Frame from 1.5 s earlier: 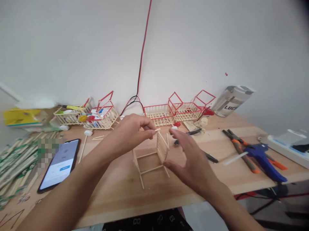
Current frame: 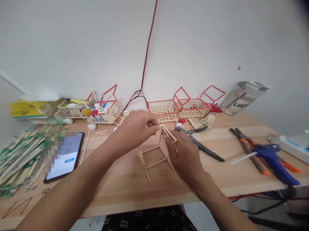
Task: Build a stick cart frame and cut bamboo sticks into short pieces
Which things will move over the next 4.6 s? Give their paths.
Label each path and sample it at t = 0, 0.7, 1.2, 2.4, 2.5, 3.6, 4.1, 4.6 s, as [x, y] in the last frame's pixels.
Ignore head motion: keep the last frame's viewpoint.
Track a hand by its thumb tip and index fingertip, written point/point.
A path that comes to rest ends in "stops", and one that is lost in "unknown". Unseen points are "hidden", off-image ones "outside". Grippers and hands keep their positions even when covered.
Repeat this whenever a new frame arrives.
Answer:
unpainted stick cart frame: [157, 152] [156, 151] [154, 153] [156, 156] [156, 156] [155, 158] [158, 160] [159, 158]
short bamboo crossbar stick: [158, 126] [149, 130] [149, 131] [150, 132] [150, 132] [151, 133] hidden hidden
left hand: [156, 128]/[158, 133] [151, 113]/[151, 124] [131, 147]/[128, 127] [147, 171]/[131, 137] [147, 170]/[133, 137] [151, 173]/[136, 136] [157, 138]/[160, 132] [158, 133]/[159, 134]
right hand: [168, 139]/[162, 132] [164, 143]/[167, 127] [169, 147]/[168, 121] [167, 157]/[162, 128] [167, 157]/[161, 131] [166, 164]/[160, 135] [168, 155]/[163, 129] [167, 153]/[163, 130]

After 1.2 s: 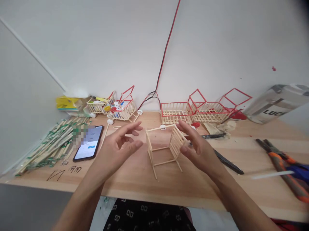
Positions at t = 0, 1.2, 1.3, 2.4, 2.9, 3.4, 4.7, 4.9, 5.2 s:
unpainted stick cart frame: [163, 150] [165, 153] [165, 153] [164, 155] [167, 157] stops
left hand: [142, 139]/[141, 122] [155, 165]/[143, 132] [155, 165]/[145, 132] [158, 164]/[148, 128] [167, 135]/[170, 131] [168, 131]/[170, 133] [168, 131]/[169, 132] [168, 132]/[169, 133] [166, 126]/[173, 119]
right hand: [179, 146]/[180, 121] [176, 155]/[173, 127] [175, 156]/[171, 130] [174, 162]/[171, 134] [177, 154]/[174, 128] [176, 152]/[174, 129] [176, 152]/[172, 130] [176, 152]/[172, 130] [176, 152]/[174, 128]

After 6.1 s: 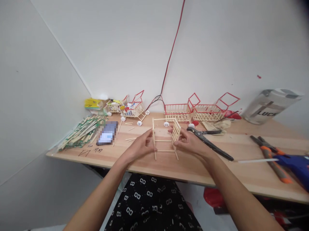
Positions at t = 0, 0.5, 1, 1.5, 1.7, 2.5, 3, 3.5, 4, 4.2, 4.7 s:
left hand: [156, 149]/[157, 130] [156, 147]/[157, 127] [157, 143]/[159, 126] [156, 133]/[152, 112] [156, 128]/[153, 110] [165, 104]/[168, 102] [150, 125]/[152, 108] [156, 132]/[156, 109] [156, 131]/[154, 108] [156, 131]/[151, 106] [156, 131]/[157, 111]
right hand: [173, 142]/[169, 129] [172, 143]/[169, 130] [171, 139]/[169, 127] [172, 139]/[172, 124] [174, 137]/[176, 119] [178, 132]/[177, 118] [177, 133]/[177, 119] [176, 134]/[177, 117] [176, 132]/[178, 116] [175, 133]/[177, 117] [175, 134]/[176, 118]

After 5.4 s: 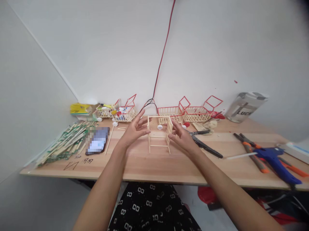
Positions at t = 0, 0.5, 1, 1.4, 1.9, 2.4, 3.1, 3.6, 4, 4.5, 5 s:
unpainted stick cart frame: [159, 134] [160, 132] [160, 133] [159, 132] [157, 129] stops
left hand: [151, 132]/[145, 110] [152, 129]/[147, 109] [152, 134]/[147, 114] [152, 141]/[153, 127] [149, 137]/[151, 126] [149, 136]/[152, 127] [131, 124]/[133, 125] [166, 185]/[177, 172] [153, 166]/[163, 170] [121, 155]/[121, 158] [108, 149]/[106, 153]
right hand: [168, 134]/[169, 119] [168, 132]/[168, 118] [168, 137]/[169, 121] [169, 139]/[168, 125] [165, 136]/[164, 123] [164, 134]/[162, 122] [190, 146]/[188, 147] [167, 174]/[166, 203] [163, 187]/[152, 170] [175, 180]/[170, 192] [168, 191]/[163, 201]

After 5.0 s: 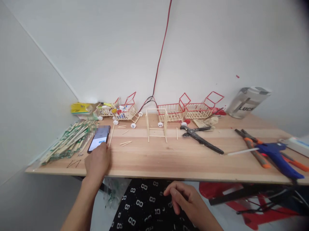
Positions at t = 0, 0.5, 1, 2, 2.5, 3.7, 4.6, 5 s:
long bamboo stick: [112, 137] [114, 148] [112, 144] [158, 153] [152, 151] [154, 130] stops
left hand: [109, 147]/[107, 151] [104, 163]/[101, 170] [103, 162]/[100, 167] [140, 159]/[142, 163] [138, 151]/[140, 154] [141, 131]/[144, 131] [143, 130]/[145, 130] [144, 130]/[146, 130]
right hand: [169, 186]/[164, 197] [165, 191]/[161, 202] [169, 186]/[165, 197] [177, 144]/[172, 148] [170, 149]/[168, 154] [170, 128]/[169, 132] [169, 128]/[166, 128] [169, 129]/[166, 129]

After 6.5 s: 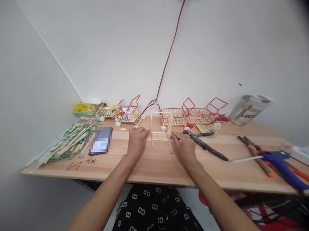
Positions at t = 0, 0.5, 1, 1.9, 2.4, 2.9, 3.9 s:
long bamboo stick: [161, 133] [160, 132] [161, 132] [163, 144] [166, 145] [169, 145] [163, 164]
black cutting shears: [202, 142] [202, 142] [202, 142] [202, 139] [204, 144] [201, 152] [191, 154]
left hand: [149, 134]/[151, 133] [149, 134]/[152, 134] [148, 134]/[151, 134] [154, 155]/[157, 154] [155, 156]/[158, 157] [147, 163]/[157, 159] [160, 172]/[161, 170]
right hand: [173, 136]/[170, 133] [173, 135]/[170, 133] [175, 135]/[171, 132] [205, 145]/[207, 144] [212, 153]/[206, 153] [208, 162]/[198, 154] [193, 163]/[184, 158]

